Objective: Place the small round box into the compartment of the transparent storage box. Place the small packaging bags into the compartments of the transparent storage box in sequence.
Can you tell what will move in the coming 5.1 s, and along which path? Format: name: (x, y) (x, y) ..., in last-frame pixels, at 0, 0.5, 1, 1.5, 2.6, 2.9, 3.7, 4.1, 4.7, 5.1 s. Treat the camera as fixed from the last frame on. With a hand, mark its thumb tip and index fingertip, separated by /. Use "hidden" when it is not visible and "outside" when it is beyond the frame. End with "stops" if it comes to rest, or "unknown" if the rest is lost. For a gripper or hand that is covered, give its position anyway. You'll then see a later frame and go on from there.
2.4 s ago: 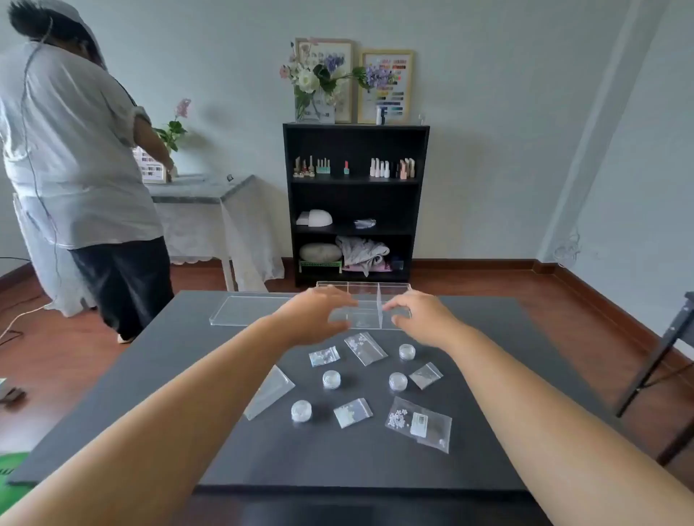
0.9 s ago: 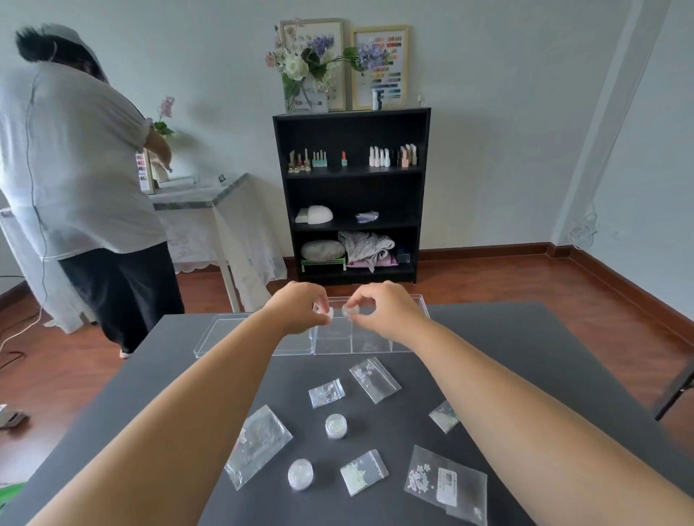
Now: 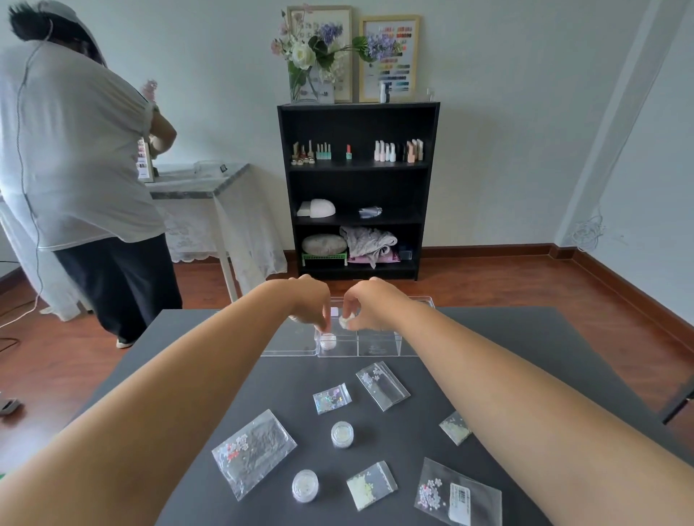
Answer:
small round clear jar: (346, 322) (344, 343) stops
small round clear jar: (343, 435) (343, 435) (343, 435) (342, 432) (349, 312) (343, 322) (342, 332) stops
small round clear jar: (305, 486) (305, 486) (305, 486) (302, 492) (330, 314) (327, 324) (327, 334) stops
small bag of iridescent sequins: (332, 398) (332, 398) (332, 398) (332, 398) (332, 398) (332, 398) (332, 398) (332, 398) (334, 397) (340, 415)
left hand: (332, 327)/(331, 323) (320, 323)/(327, 310) (313, 399)/(324, 387) (314, 513)/(325, 486) (336, 327)/(329, 324) (333, 330)/(331, 329) (320, 320)/(322, 334) (319, 311)/(329, 314) (333, 404)/(333, 387) (336, 422)/(333, 423)
right hand: (342, 324)/(344, 319) (343, 348)/(346, 330) (345, 413)/(346, 408) (340, 444)/(340, 440) (343, 320)/(342, 319) (346, 321)/(342, 323) (346, 326)/(338, 329) (339, 315)/(330, 316) (446, 415)/(438, 386) (453, 435)/(454, 418)

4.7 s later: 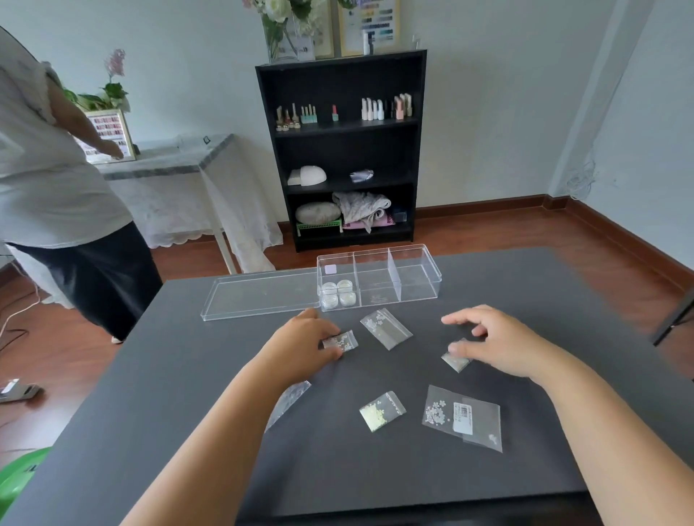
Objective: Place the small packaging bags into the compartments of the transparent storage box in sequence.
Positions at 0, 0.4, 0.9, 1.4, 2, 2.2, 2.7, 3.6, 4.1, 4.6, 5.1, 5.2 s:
small bag of iridescent sequins: (342, 342) (349, 356) (367, 291) (372, 276) (378, 295) stops
small bag of pale sequins: (457, 359) (462, 356) (457, 330) (467, 306) (460, 310) (443, 285) (382, 264) (374, 275) (368, 284) stops
small bag of yellow-green sequins: (382, 411) (382, 411) (382, 411) (382, 411) (382, 411) (382, 411) (382, 411) (382, 411) (382, 411) (380, 411) (383, 347) (398, 298)
left hand: (341, 348)/(341, 334) (346, 363)/(343, 362) (366, 295)/(372, 295) (366, 269)/(378, 266) (371, 262)/(378, 262) (381, 299)/(378, 281) (379, 308)/(364, 274) (377, 306)/(358, 272) (371, 304)/(355, 272) (358, 306)/(348, 277) stops
right hand: (448, 348)/(439, 324) (455, 365)/(455, 350) (453, 324)/(450, 320) (464, 307)/(459, 299) (458, 310)/(460, 299) (454, 284)/(448, 281) (388, 259)/(374, 253) (373, 258)/(364, 260) (393, 262)/(380, 264) (388, 421)/(371, 387) (391, 352)/(395, 346) (401, 300)/(403, 297)

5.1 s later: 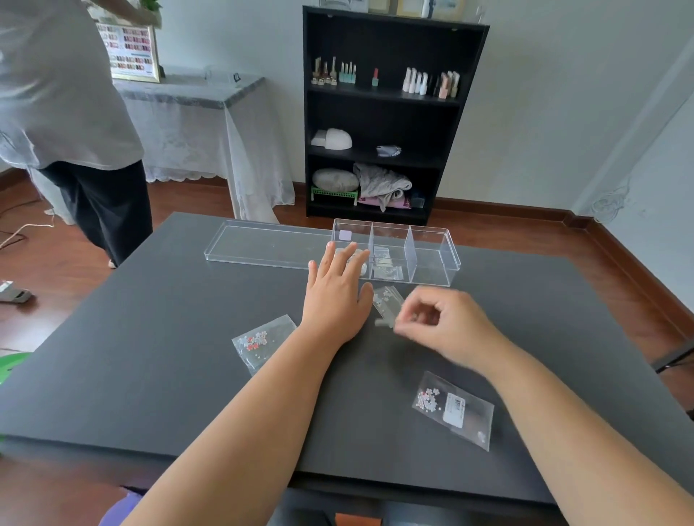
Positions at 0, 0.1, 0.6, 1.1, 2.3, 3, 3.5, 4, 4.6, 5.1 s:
small bag of yellow-green sequins: (388, 323) (415, 277) (396, 242) (392, 258) stops
large labelled bag of flower charms: (453, 409) (453, 409) (453, 409) (453, 409) (465, 267) (428, 257) (431, 271) stops
medium clear zip bag of charms: (389, 303) (389, 303) (389, 303) (389, 303) (384, 300) (385, 290) (402, 271) (443, 230) (433, 256) (431, 259)
large bag of red and white charms: (264, 343) (264, 343) (264, 343) (264, 343) (264, 343) (264, 343) (264, 343) (264, 343) (278, 355) (379, 282)
left hand: (366, 280)/(365, 247) (365, 280)/(366, 247) (368, 280)/(367, 246) (374, 281)/(377, 249) (387, 307)/(374, 253) (388, 288)/(386, 277) (387, 275)/(388, 251) (365, 294)/(360, 264) (289, 372)/(285, 321) (377, 275)/(361, 264)
right hand: (395, 330)/(401, 325) (417, 279)/(421, 277) (397, 240)/(382, 233) (426, 242)/(413, 231) (468, 265)/(453, 258) (443, 240)/(434, 249) (413, 244)/(411, 253) (451, 236)/(450, 245) (440, 242)/(444, 265) (454, 261)/(450, 258)

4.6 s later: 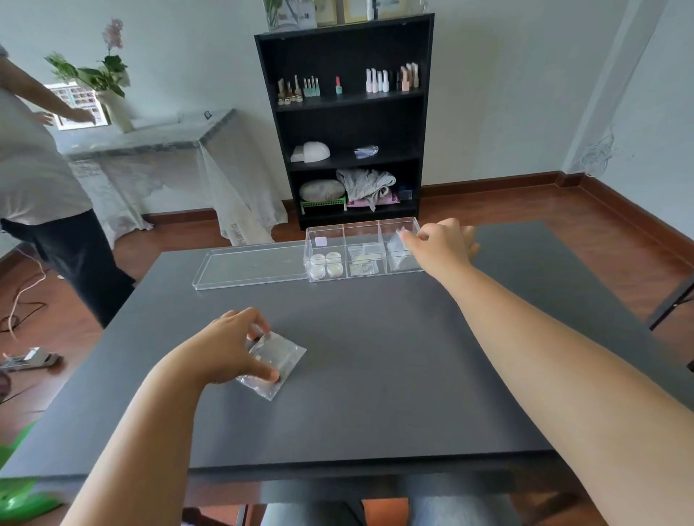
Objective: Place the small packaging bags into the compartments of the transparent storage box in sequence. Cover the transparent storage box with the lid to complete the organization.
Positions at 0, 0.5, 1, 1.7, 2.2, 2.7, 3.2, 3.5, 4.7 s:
large bag of red and white charms: (271, 364) (352, 279) (389, 235) (406, 245) (408, 245) (404, 257) stops
clear rectangular lid: (252, 266) (252, 266) (252, 266) (252, 266) (252, 266) (252, 266) (252, 266) (252, 266) (232, 291)
left hand: (279, 377)/(270, 332) (344, 273)/(327, 265) (376, 228)/(381, 223) (396, 233)/(405, 227) (400, 239)/(391, 258) (389, 229)/(401, 247) (345, 247)/(337, 230) (343, 252)/(340, 236) (209, 316)/(216, 304)
right hand: (404, 230)/(414, 251) (421, 245)/(418, 244) (420, 247)/(417, 241) (420, 247)/(419, 241) (420, 247)/(419, 241) (419, 246)/(418, 241) (419, 251)/(416, 237) (422, 259)/(411, 250) (366, 302)/(355, 300)

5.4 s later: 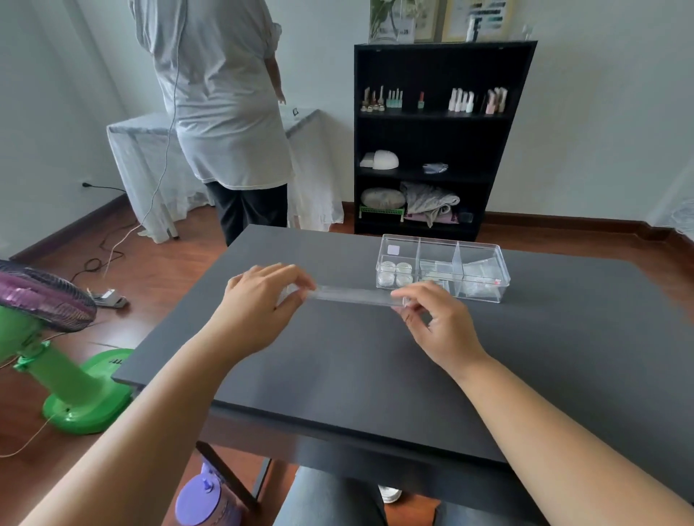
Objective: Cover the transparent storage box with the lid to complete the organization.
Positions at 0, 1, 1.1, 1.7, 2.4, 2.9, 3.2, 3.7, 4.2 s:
clear rectangular lid: (349, 295) (436, 246) (436, 247) (439, 251) (442, 254) (443, 251) (442, 250) (437, 237) (433, 233)
clear three-compartment storage box: (441, 268) (441, 268) (441, 268) (441, 268) (441, 268) (440, 270) (438, 267) (433, 253) (431, 248)
left hand: (304, 287)/(311, 285) (379, 244)/(372, 225) (380, 241)/(374, 222) (383, 233)/(397, 238) (391, 245)/(392, 234) (429, 271)/(427, 252) (419, 270)/(425, 252) (409, 256)/(421, 236) (406, 252)/(419, 231)
right hand: (398, 306)/(395, 297) (505, 257)/(501, 243) (503, 260)/(503, 246) (498, 260)/(504, 246) (501, 266)/(512, 250) (471, 278)/(470, 256) (470, 279)/(464, 263) (459, 271)/(455, 249) (456, 266)/(452, 243)

